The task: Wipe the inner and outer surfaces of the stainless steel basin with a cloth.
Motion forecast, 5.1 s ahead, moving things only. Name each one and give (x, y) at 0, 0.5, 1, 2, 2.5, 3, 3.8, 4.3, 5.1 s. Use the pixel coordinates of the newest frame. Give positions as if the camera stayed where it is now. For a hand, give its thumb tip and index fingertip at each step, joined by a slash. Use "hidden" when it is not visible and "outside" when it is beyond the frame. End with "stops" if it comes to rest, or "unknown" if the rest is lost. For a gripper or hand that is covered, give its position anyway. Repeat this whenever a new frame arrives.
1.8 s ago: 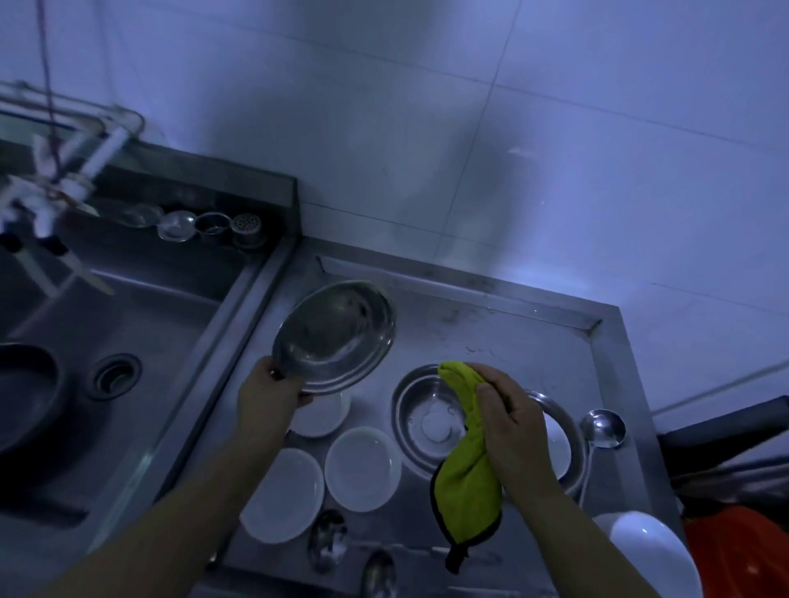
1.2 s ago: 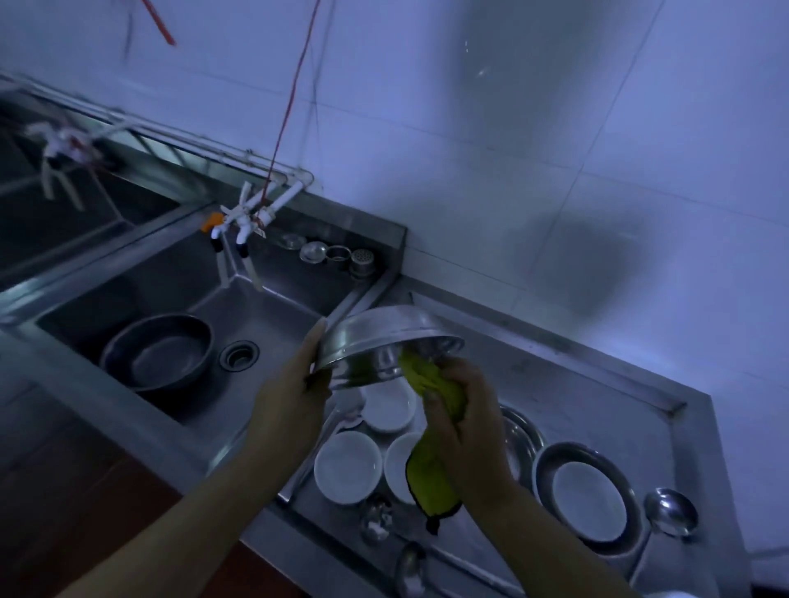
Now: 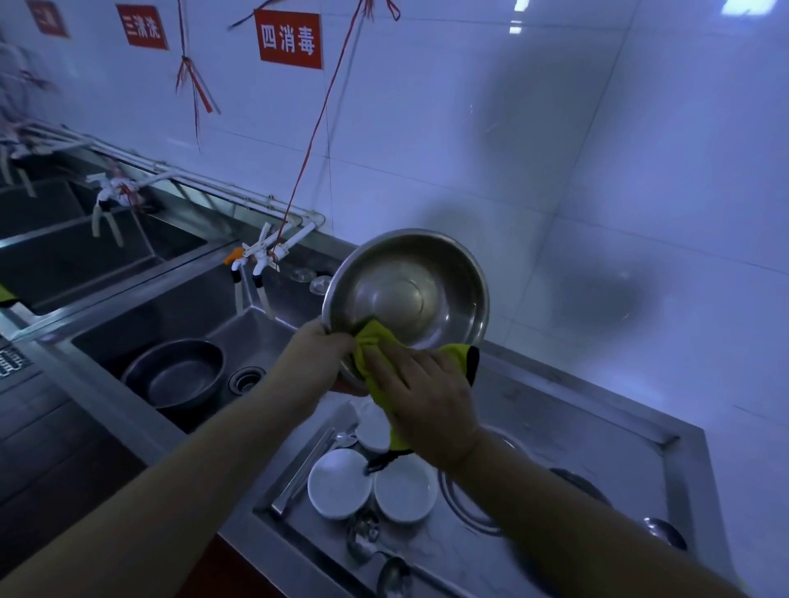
yellow-green cloth with black trim: (392, 364) (386, 374) (390, 365) (325, 311) (296, 319) (341, 298) (364, 270) (406, 260) (389, 301)
stainless steel basin: (406, 306) (394, 311) (385, 318) (315, 275) (307, 279) (327, 292) (362, 279) (359, 304) (359, 267)
left hand: (352, 347)/(367, 340) (349, 351)/(356, 336) (357, 371)/(355, 344) (280, 279)/(280, 277) (275, 284)/(289, 270) (305, 276)/(314, 286) (337, 250)/(354, 246) (336, 275)/(352, 268) (332, 251)/(343, 245)
right hand: (377, 367)/(370, 345) (366, 377)/(364, 357) (378, 370)/(377, 364) (326, 314)/(317, 312) (284, 327)/(292, 312) (308, 302)/(341, 281) (352, 285)/(348, 260) (378, 277)/(376, 289) (373, 306)/(365, 313)

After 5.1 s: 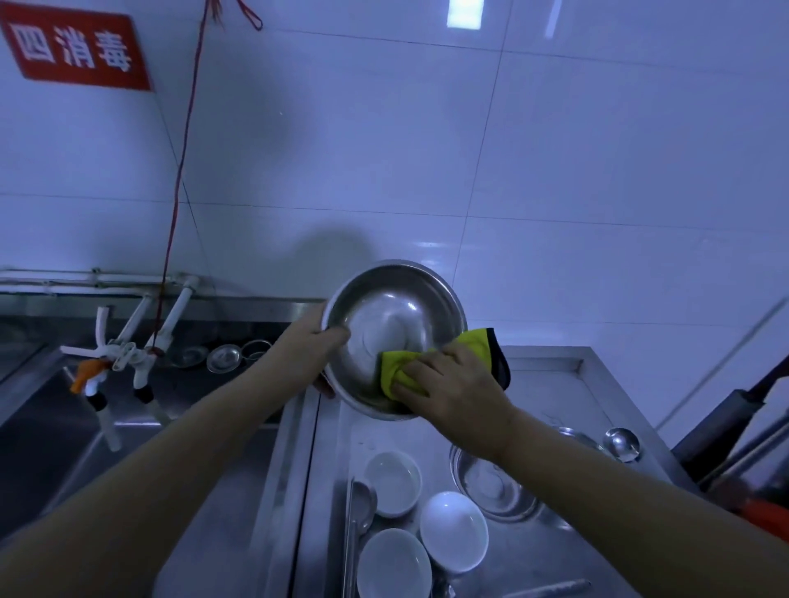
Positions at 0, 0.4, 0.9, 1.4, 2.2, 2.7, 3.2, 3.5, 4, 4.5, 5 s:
yellow-green cloth with black trim: (434, 361) (438, 353) (430, 348) (382, 324) (418, 328) (404, 324) (416, 329) (377, 327) (395, 358) (457, 353) (486, 410)
stainless steel basin: (394, 338) (401, 323) (387, 342) (387, 292) (365, 299) (362, 314) (358, 316) (351, 315) (359, 323) (356, 298) (379, 352)
left hand: (349, 330)/(362, 318) (357, 385)/(371, 373) (352, 344)/(365, 346) (329, 275)/(376, 299) (302, 288)/(341, 286) (315, 298)/(343, 300) (308, 307)/(343, 307) (319, 308)/(350, 309) (320, 323)/(343, 318) (332, 291)/(347, 289) (375, 374)/(386, 361)
right hand: (420, 374)/(409, 385) (410, 369)/(406, 377) (423, 333)/(426, 301) (369, 332)/(343, 313) (441, 309)/(432, 264) (407, 325)/(388, 294) (432, 314)/(403, 297) (351, 331)/(335, 303) (394, 349)/(389, 330) (473, 322)/(455, 303) (494, 382)/(486, 367)

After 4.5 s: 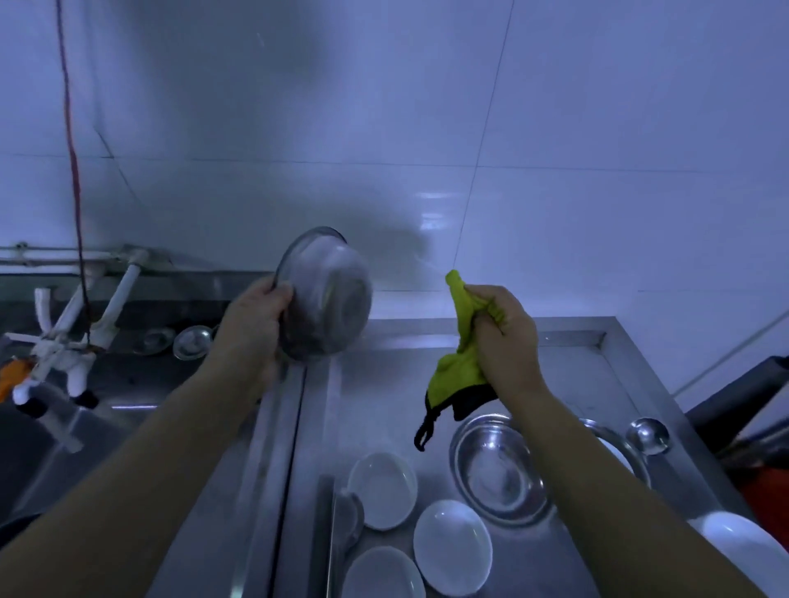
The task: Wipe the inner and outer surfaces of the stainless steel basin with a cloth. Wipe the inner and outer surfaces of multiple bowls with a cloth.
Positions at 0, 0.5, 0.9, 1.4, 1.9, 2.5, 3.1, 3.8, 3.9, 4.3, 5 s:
yellow-green cloth with black trim: (461, 364) (495, 418) (491, 431) (484, 439) (485, 460) (465, 511) (335, 473) (321, 559) (305, 574) (365, 497) (313, 553)
stainless steel basin: (323, 293) (366, 343) (371, 359) (357, 356) stops
small white bowl: (382, 490) (382, 490) (382, 490) (382, 490) (386, 483) (372, 447) (319, 443) (341, 453) (339, 458) (342, 458) (324, 451)
left hand: (289, 286)/(308, 284) (363, 367)/(378, 350) (368, 395)/(375, 387) (365, 419)/(373, 405) (361, 469)/(364, 466) (365, 486)/(358, 439) (291, 436)/(294, 440) (315, 473)/(328, 429) (306, 456)/(324, 411) (327, 442)/(344, 393) (313, 455)/(306, 419)
right hand: (483, 321)/(460, 297) (507, 382)/(497, 365) (502, 401)/(492, 377) (493, 406)/(484, 383) (495, 423)/(486, 402) (479, 465)/(475, 441) (312, 496)/(310, 469) (316, 505)/(313, 481) (306, 516)/(300, 488) (343, 493)/(340, 491) (310, 492)/(299, 468)

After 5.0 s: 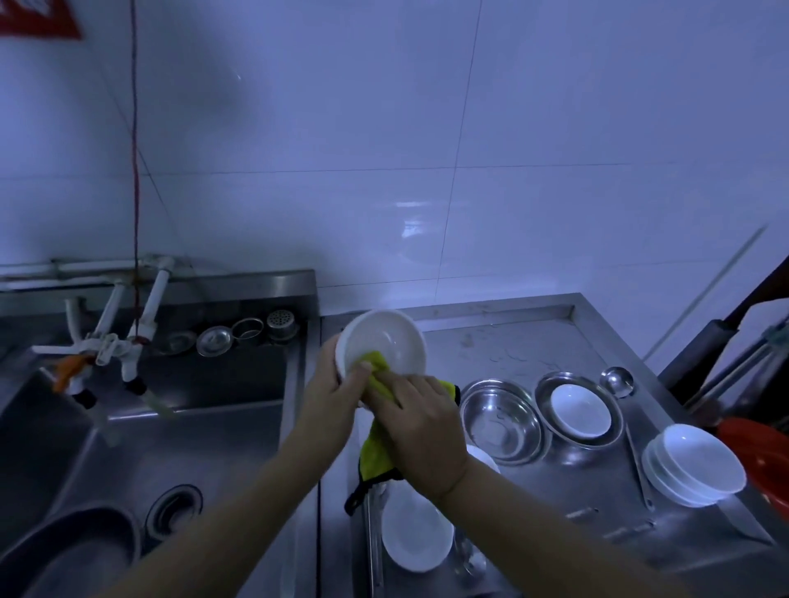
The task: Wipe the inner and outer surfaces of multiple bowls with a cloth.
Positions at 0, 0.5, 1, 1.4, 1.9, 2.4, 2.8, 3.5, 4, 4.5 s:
yellow-green cloth with black trim: (380, 425) (415, 358) (404, 416) (426, 398) (426, 381) (390, 377) (411, 370) (424, 333) (381, 355) (400, 352)
small white bowl: (381, 353) (372, 367) (361, 353) (372, 363) (372, 368) (377, 373) (364, 346) (360, 355) (358, 356) (361, 339)
left hand: (371, 362)/(365, 333) (358, 339)/(376, 317) (348, 323)/(369, 310) (351, 370)/(362, 320) (355, 385)/(357, 390) (381, 378)/(399, 352) (345, 372)/(363, 341) (349, 371)/(364, 344) (371, 359)/(389, 338) (347, 349)/(367, 324)
right hand: (373, 384)/(362, 371) (396, 368)/(383, 362) (386, 401)/(345, 397) (398, 388)/(389, 398) (422, 352)/(422, 314) (386, 347)/(364, 328) (410, 309)/(419, 261) (423, 321)/(434, 295) (371, 351)/(367, 296) (401, 296)/(385, 272)

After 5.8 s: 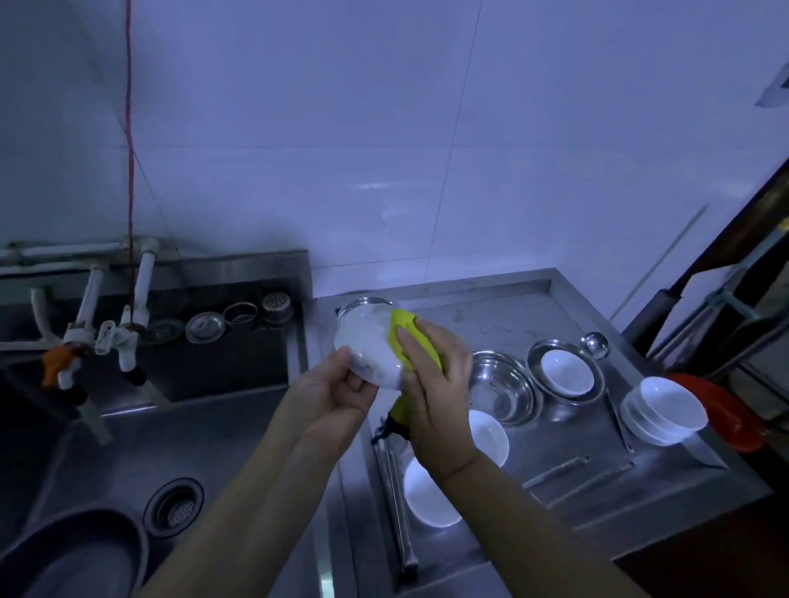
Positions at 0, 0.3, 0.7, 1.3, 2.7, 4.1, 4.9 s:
yellow-green cloth with black trim: (404, 364) (445, 434) (549, 436) (602, 392) (563, 400) (429, 341) (473, 335)
small white bowl: (372, 345) (407, 393) (501, 431) (464, 353) (448, 338) (448, 338) hidden
small white bowl: (481, 441) (481, 441) (481, 441) (481, 441) (479, 435) (425, 301) (484, 281)
left hand: (356, 347)/(366, 338) (372, 393)/(393, 379) (481, 430)/(497, 419) (471, 367)/(474, 368) (456, 428)/(455, 430) (390, 292)/(394, 309) (451, 279)/(460, 261)
right hand: (415, 356)/(400, 324) (460, 374)/(443, 350) (546, 389)/(530, 369) (603, 356)/(591, 343) (563, 360)/(551, 348) (411, 378)/(401, 332) (452, 333)/(455, 315)

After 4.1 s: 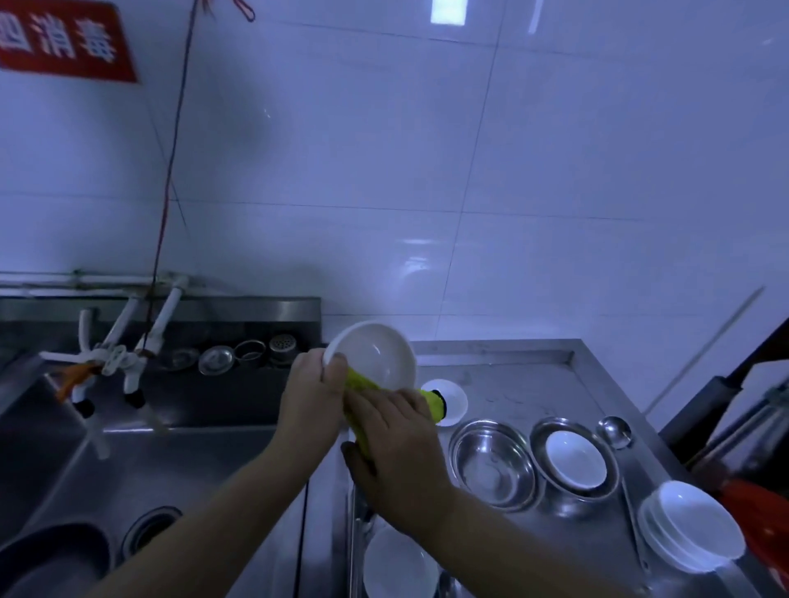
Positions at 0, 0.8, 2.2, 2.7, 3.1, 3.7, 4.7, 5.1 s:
yellow-green cloth with black trim: (370, 404) (413, 404) (428, 437) (451, 374) (431, 433) (477, 467) (472, 420) (473, 382)
small white bowl: (371, 364) (422, 350) (430, 361) (427, 376) (416, 409) (424, 403) (435, 388) (416, 352)
left hand: (338, 351)/(344, 367) (388, 345)/(404, 327) (400, 356)/(407, 315) (409, 357)/(417, 329) (400, 376)/(428, 351) (396, 443)/(404, 434) (419, 407)/(439, 383) (384, 370)/(406, 345)
right hand: (345, 440)/(342, 392) (394, 399)/(394, 381) (413, 444)/(404, 397) (406, 393)/(394, 368) (430, 434)/(422, 426) (449, 438)/(441, 419) (473, 345)/(445, 325) (472, 356)/(462, 311)

